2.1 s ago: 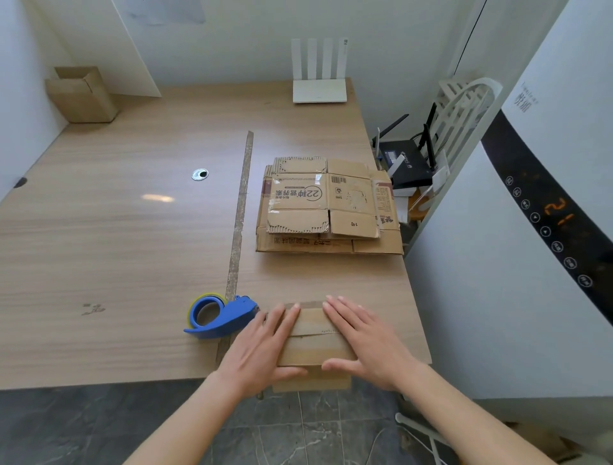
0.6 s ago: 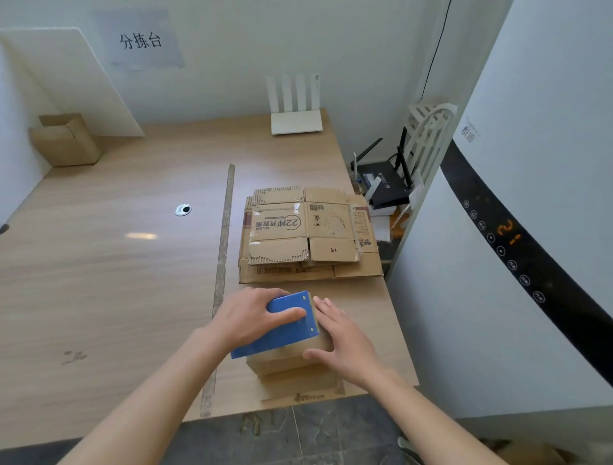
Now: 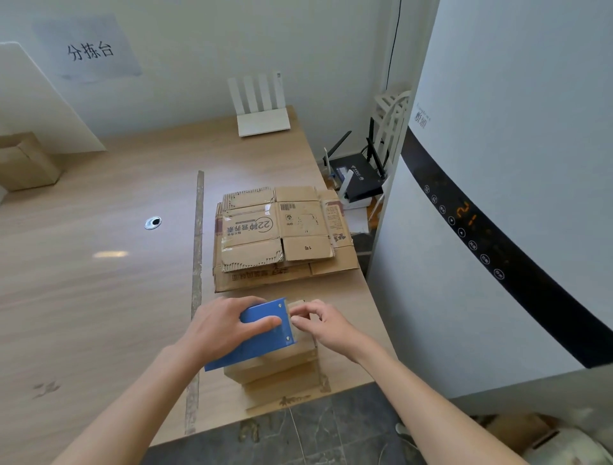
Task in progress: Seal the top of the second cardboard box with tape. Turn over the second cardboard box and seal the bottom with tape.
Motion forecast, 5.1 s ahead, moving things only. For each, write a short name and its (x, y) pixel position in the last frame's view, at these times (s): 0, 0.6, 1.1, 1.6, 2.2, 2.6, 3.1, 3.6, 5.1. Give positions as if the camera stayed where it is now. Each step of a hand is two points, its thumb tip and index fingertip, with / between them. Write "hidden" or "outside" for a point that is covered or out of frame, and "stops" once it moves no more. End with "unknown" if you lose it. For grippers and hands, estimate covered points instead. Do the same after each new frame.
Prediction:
blue tape dispenser: (252, 333) (263, 335) (262, 331) (265, 329) (167, 363) (136, 379) (153, 361) (146, 370) (169, 353)
small cardboard box with white label: (276, 359) (268, 363) (268, 363) (268, 361) (251, 353) (242, 356) (238, 356) (237, 355) (236, 351)
left hand: (278, 314)/(272, 300) (286, 322)/(283, 293) (283, 319)/(284, 298) (284, 319)/(282, 305) (197, 344)/(194, 341) (171, 356)/(163, 353) (167, 358)/(156, 332) (215, 351)/(198, 338) (167, 354)/(163, 329)
right hand: (292, 317)/(286, 316) (311, 318)/(308, 318) (308, 319)/(307, 320) (296, 323)/(304, 314) (285, 326)/(293, 314) (280, 326)/(288, 315) (280, 323)/(286, 302) (278, 325)/(285, 303) (224, 367)/(236, 325)

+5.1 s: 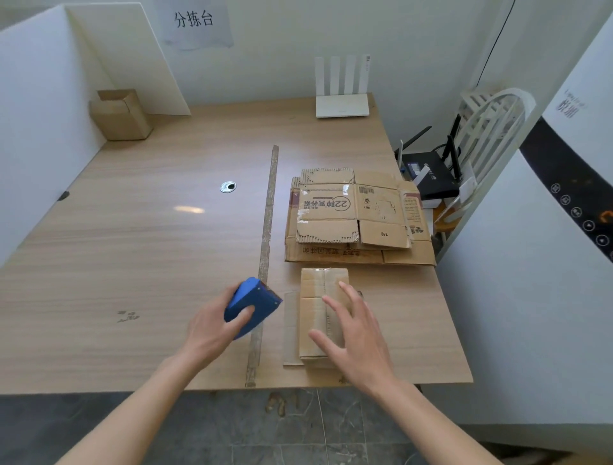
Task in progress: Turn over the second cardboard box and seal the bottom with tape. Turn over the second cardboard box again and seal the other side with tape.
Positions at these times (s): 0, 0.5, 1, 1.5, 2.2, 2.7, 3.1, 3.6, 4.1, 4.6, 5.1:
blue tape dispenser: (251, 306) (281, 306) (265, 348) (243, 348) (277, 346) (280, 349) (245, 327) (233, 331) (233, 328) (275, 317) (285, 313)
small cardboard box with white label: (323, 316) (331, 330) (331, 330) (331, 330) (339, 321) (336, 317) (331, 317) (348, 329) (341, 315) stops
left hand: (251, 306)/(246, 283) (288, 307)/(292, 279) (286, 342)/(287, 307) (265, 337)/(265, 309) (303, 336)/(289, 316) (299, 338)/(276, 328) (255, 335)/(243, 312) (330, 364)/(331, 307) (281, 330)/(264, 299) (282, 325)/(280, 292) (299, 332)/(298, 286)
right hand: (308, 330)/(319, 293) (313, 290)/(312, 276) (366, 340)/(370, 329) (379, 345)/(383, 335) (313, 339)/(361, 300) (310, 345)/(363, 294) (310, 354)/(359, 296) (381, 317)/(366, 278) (358, 319)/(356, 288) (319, 313)/(317, 282) (320, 292)/(311, 288)

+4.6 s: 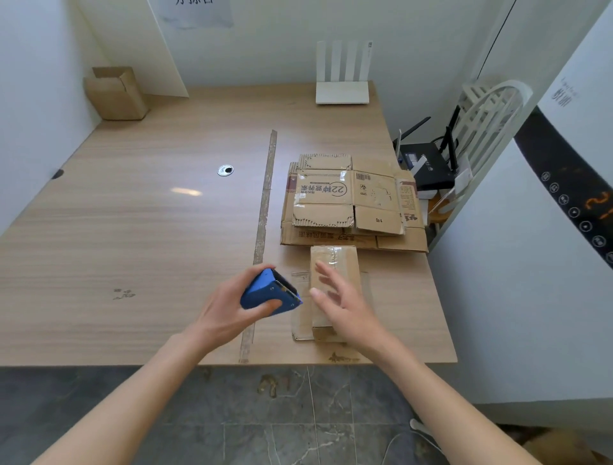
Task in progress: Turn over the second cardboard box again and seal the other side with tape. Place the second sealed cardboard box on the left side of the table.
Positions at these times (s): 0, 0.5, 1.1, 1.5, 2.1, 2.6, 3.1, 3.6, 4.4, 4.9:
blue tape dispenser: (269, 292) (279, 286) (287, 292) (290, 305) (261, 316) (277, 320) (282, 320) (269, 325) (249, 311) (240, 314)
small cardboard box with white label: (334, 292) (334, 292) (334, 292) (334, 292) (334, 292) (334, 292) (340, 288) (339, 290) (342, 292) (357, 308)
left hand: (276, 302)/(274, 270) (292, 306)/(292, 263) (298, 312)/(302, 267) (305, 309)/(306, 271) (292, 309)/(289, 281) (306, 316)/(300, 288) (308, 310)/(303, 286) (300, 315)/(294, 293) (268, 312)/(258, 283) (349, 314)/(326, 272)
right hand: (312, 291)/(311, 262) (314, 271)/(305, 267) (313, 281)/(306, 284) (328, 287)/(325, 289) (379, 309)/(378, 310) (369, 323)/(367, 323) (317, 315)/(367, 277) (322, 318)/(367, 275) (320, 312)/(370, 278) (359, 331)/(372, 296)

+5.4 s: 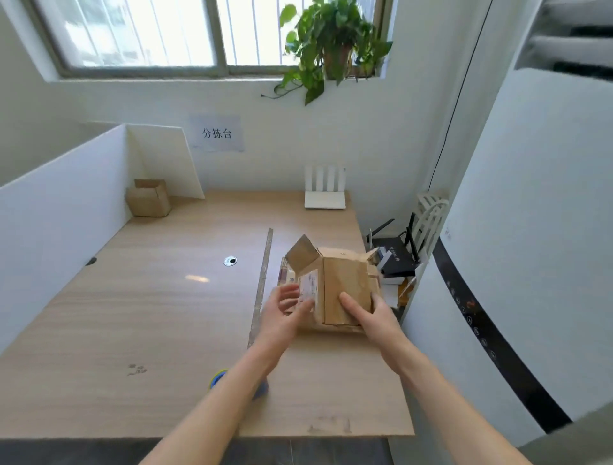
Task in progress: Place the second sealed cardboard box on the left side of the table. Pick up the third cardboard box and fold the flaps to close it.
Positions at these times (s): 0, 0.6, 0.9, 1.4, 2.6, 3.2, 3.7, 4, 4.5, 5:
small cardboard box with white label: (332, 286) (194, 229) (128, 213) (117, 234) (153, 228) (142, 215) stops
cardboard box with circled 22 print: (289, 276) (289, 276) (289, 276) (289, 276) (289, 276) (289, 276) (289, 276) (289, 276) (289, 276) (325, 284)
left hand: (313, 301)/(302, 289) (156, 249)/(113, 201) (18, 235)/outside outside (118, 211)/(117, 197) (116, 192)/(116, 177) (124, 167)/(121, 143) (149, 186)/(147, 155) (293, 245)/(284, 219) (322, 288)/(299, 267)
right hand: (340, 296)/(348, 289) (178, 243)/(196, 173) (78, 240)/(88, 158) (86, 240)/(85, 193) (142, 222)/(145, 199) (143, 195)/(154, 178) (140, 172)/(156, 144) (176, 182)/(200, 150) (334, 251)/(356, 232) (340, 291)/(363, 278)

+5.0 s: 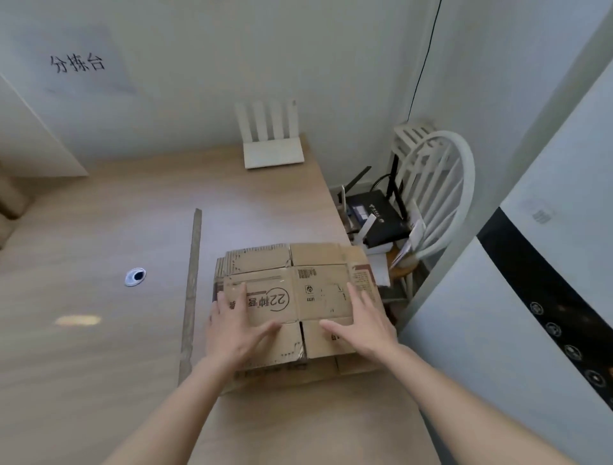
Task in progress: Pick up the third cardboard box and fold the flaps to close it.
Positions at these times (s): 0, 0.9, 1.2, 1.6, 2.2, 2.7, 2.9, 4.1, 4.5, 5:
cardboard box with circled 22 print: (290, 302) outside outside outside outside outside outside outside outside outside
left hand: (285, 317)/(240, 280) outside/(154, 432) outside outside outside/(219, 459) outside outside/(213, 458) outside outside/(278, 456) outside/(278, 452)
right hand: (317, 318)/(350, 278) outside/(404, 396) outside outside outside/(394, 411) outside/(341, 458) outside outside outside/(306, 457) outside/(307, 444)

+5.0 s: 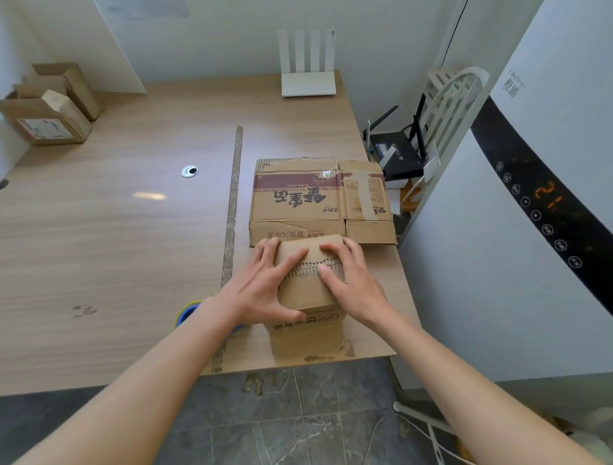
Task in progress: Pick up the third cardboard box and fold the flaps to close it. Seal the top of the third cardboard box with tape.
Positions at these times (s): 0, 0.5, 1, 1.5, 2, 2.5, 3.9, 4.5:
blue tape dispenser: (194, 317) (194, 317) (214, 320) (213, 270) (277, 281) (281, 275) (278, 280) (204, 289)
cardboard box with circled 22 print: (306, 290) (300, 302) (294, 305) (296, 305) (301, 311) (302, 313) (298, 311) (293, 307)
left hand: (305, 317)/(304, 245) (299, 330)/(297, 262) (225, 344)/(205, 319) (219, 263)/(222, 242) (305, 271)/(300, 255) (307, 265)/(301, 248) (307, 274)/(297, 258) (232, 277)/(207, 272)
right hand: (320, 266)/(322, 247) (310, 286)/(314, 261) (311, 287)/(314, 258) (309, 289)/(302, 271) (325, 274)/(308, 263) (321, 272)/(320, 274) (330, 283)/(340, 282) (327, 285)/(333, 284)

